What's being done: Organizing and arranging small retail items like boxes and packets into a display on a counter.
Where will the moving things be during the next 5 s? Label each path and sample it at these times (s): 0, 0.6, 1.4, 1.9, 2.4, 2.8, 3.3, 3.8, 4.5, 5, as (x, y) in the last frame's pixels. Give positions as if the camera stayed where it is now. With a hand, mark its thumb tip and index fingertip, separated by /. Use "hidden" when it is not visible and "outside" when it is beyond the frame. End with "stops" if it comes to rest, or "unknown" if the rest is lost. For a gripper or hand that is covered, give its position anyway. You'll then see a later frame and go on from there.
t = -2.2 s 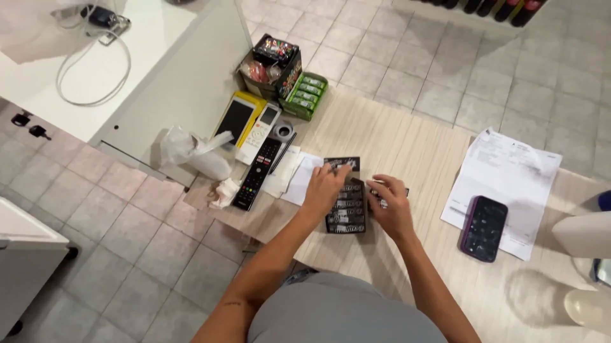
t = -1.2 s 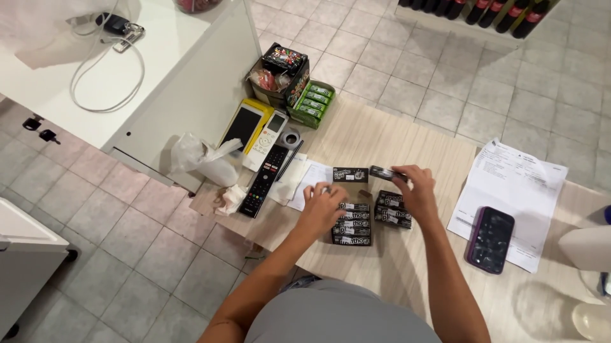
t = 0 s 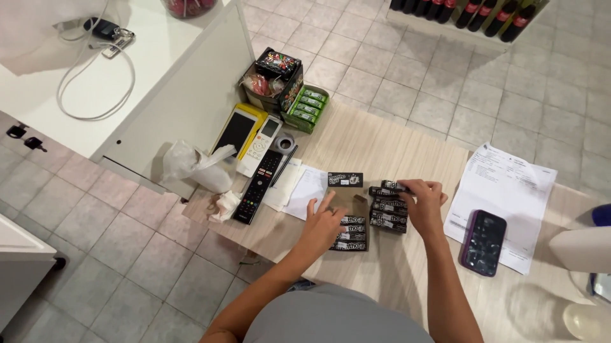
black Menthoplus candy pack: (350, 220) (351, 222) (358, 214) (388, 200) stops
black Menthoplus candy pack: (350, 229) (350, 229) (350, 229) (350, 229) (351, 229) (361, 223) (388, 210) stops
black Menthoplus candy pack: (349, 237) (349, 237) (349, 237) (349, 237) (349, 237) (349, 237) (352, 236) (353, 232) (389, 217) (390, 217)
black Menthoplus candy pack: (348, 246) (348, 246) (348, 246) (348, 246) (348, 246) (348, 246) (348, 246) (348, 246) (352, 245) (354, 233)
left hand: (344, 230)/(345, 213) (344, 231)/(345, 221) (356, 223)/(357, 203) (344, 240)/(345, 221) (344, 239)/(345, 221) (358, 230)/(363, 214) (340, 246)/(346, 225) (343, 239)/(347, 221) (344, 247)/(350, 233) (345, 238)/(352, 225)
right hand: (400, 195)/(398, 184) (393, 199)/(393, 188) (371, 218)/(369, 210) (396, 206)/(394, 201) (398, 207)/(394, 200) (365, 229)/(362, 217) (392, 218)/(392, 208) (385, 218)/(386, 212) (400, 225)/(399, 215) (379, 226)/(379, 220)

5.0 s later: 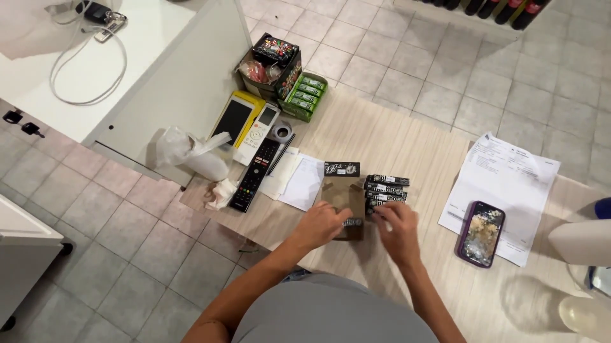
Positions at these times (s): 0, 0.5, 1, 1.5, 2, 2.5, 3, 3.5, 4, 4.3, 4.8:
black cardboard Menthoplus display box: (343, 198) (342, 196) (344, 189) (343, 183) (345, 182) (347, 185) stops
smartphone in purple case: (480, 234) (480, 234) (480, 234) (480, 234) (480, 234) (480, 234) (480, 234) (483, 234) (514, 236) (536, 240) (513, 228)
black Menthoplus candy pack: (348, 222) (386, 211) (384, 215) (341, 217) (347, 218) stops
left hand: (340, 227)/(347, 214) (350, 239)/(347, 220) (335, 229)/(335, 230) (334, 221)/(334, 213) (343, 219)/(340, 219) (350, 229)/(341, 214) (352, 233)/(336, 207) (351, 229)/(332, 202) (351, 229)/(333, 204) (350, 228)/(333, 205) (346, 225)/(333, 204)
right hand: (374, 215)/(374, 209) (394, 215)/(396, 203) (391, 221)/(394, 210) (351, 220)/(351, 213) (364, 229)/(358, 213) (465, 252)/(489, 250) (469, 254)/(497, 253) (460, 251)/(517, 243) (486, 251)/(551, 240) (498, 247)/(579, 250) (486, 244)/(552, 237)

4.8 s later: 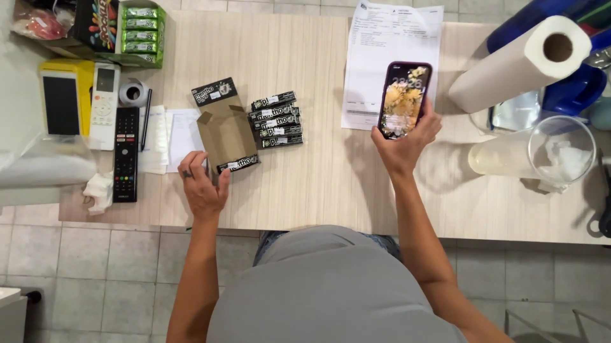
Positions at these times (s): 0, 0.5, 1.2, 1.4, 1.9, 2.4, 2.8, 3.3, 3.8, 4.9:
black cardboard Menthoplus display box: (225, 126) (225, 126) (225, 126) (225, 126) (225, 126) (225, 126) (225, 128) (229, 123) (246, 117) (228, 120)
smartphone in purple case: (404, 101) (384, 105) stops
black Menthoplus candy pack: (280, 131) (280, 131) (280, 131) (280, 131) (280, 131) (280, 131) (280, 131) (280, 131) (280, 131) (267, 128)
black Menthoplus candy pack: (238, 164) (238, 164) (238, 164) (238, 164) (238, 164) (238, 164) (238, 165) (239, 162) (252, 157) (237, 159)
left hand: (228, 172)/(207, 155) (222, 170)/(204, 155) (222, 171)/(204, 155) (222, 171)/(204, 155) (221, 175)/(202, 157) (225, 176)/(207, 159) (240, 171)/(223, 165) (234, 167)/(225, 160) (244, 161)/(236, 153) (227, 165)/(222, 163)
right hand: (377, 129)/(428, 97) (361, 135)/(400, 103) (360, 138)/(389, 118) (359, 137)/(388, 117) (358, 134)/(389, 114) (363, 137)/(396, 118) (380, 140)/(387, 130) (336, 157)/(338, 148) (307, 155)/(312, 132) (272, 135)/(269, 125)

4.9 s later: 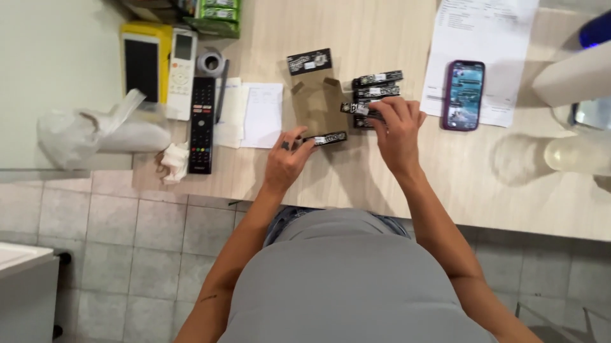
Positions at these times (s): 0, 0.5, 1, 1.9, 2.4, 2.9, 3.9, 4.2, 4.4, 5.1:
black Menthoplus candy pack: (378, 79) (378, 79) (378, 79) (378, 79) (378, 79) (378, 79) (375, 81) (326, 97) (324, 103) (326, 104)
black Menthoplus candy pack: (377, 91) (377, 91) (377, 91) (377, 91) (374, 92) (342, 95) (326, 114) stops
black Menthoplus candy pack: (378, 101) (378, 101) (376, 104) (323, 122) stops
black Menthoplus candy pack: (363, 111) (323, 132) stops
left hand: (316, 145)/(313, 143) (313, 144)/(312, 143) (315, 146)/(320, 135) (316, 147)/(320, 135) (316, 148)/(319, 128) (318, 147)/(318, 129) (318, 147)/(315, 129) (313, 146)/(314, 131) (315, 148)/(313, 133) (317, 148)/(311, 136)
right hand: (369, 118)/(370, 107) (338, 134)/(331, 130) (391, 114)/(389, 100) (342, 121)/(332, 119) (391, 105)/(389, 90) (354, 101)/(356, 90) (389, 89)/(383, 76) (332, 104)/(329, 92) (341, 108)/(333, 101) (383, 78)/(390, 61)

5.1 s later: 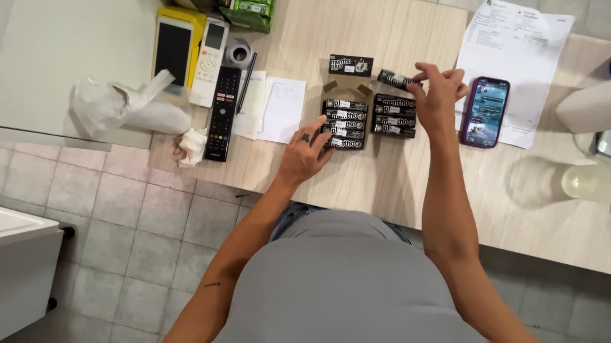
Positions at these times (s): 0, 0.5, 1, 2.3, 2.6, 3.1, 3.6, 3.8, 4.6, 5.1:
black Menthoplus candy pack: (398, 81) (344, 95) (349, 97) stops
left hand: (333, 147)/(329, 135) (333, 147)/(331, 129) (339, 150)/(331, 121) (479, 144)/(491, 121) (479, 145)/(499, 122) (485, 143)/(495, 125) (483, 142)/(497, 124) (485, 143)/(497, 124) (485, 141)/(492, 124) (484, 141)/(509, 121)
right hand: (406, 86)/(416, 69) (352, 99)/(352, 94) (417, 116)/(421, 106) (500, 139)/(520, 130) (496, 141)/(516, 127) (495, 145)/(501, 135) (501, 144)/(504, 139) (504, 137)/(515, 126) (500, 145)/(506, 139) (499, 142)/(506, 133)

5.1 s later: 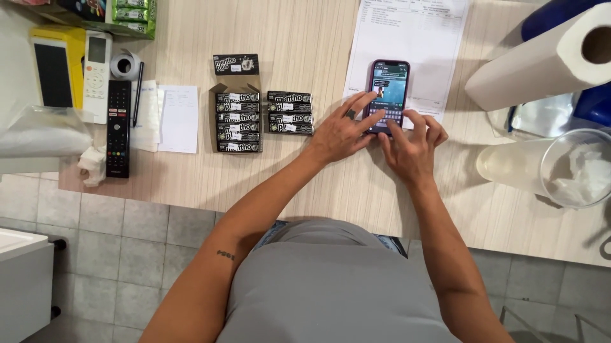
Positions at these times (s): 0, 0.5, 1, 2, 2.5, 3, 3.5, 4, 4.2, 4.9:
left hand: (374, 132)/(387, 110) (374, 134)/(377, 112) (372, 134)/(372, 114) (373, 136)/(372, 99) (373, 136)/(372, 100) (373, 139)/(373, 98) (362, 149)/(362, 116) (359, 143)/(362, 129) (358, 144)/(358, 131) (360, 144)/(356, 139)
right hand: (381, 133)/(390, 122) (381, 137)/(390, 129) (389, 132)/(400, 124) (375, 131)/(399, 106) (375, 130)/(402, 102) (369, 136)/(394, 109) (368, 144)/(384, 125) (366, 147)/(378, 128) (370, 148)/(382, 133) (359, 155)/(370, 126)

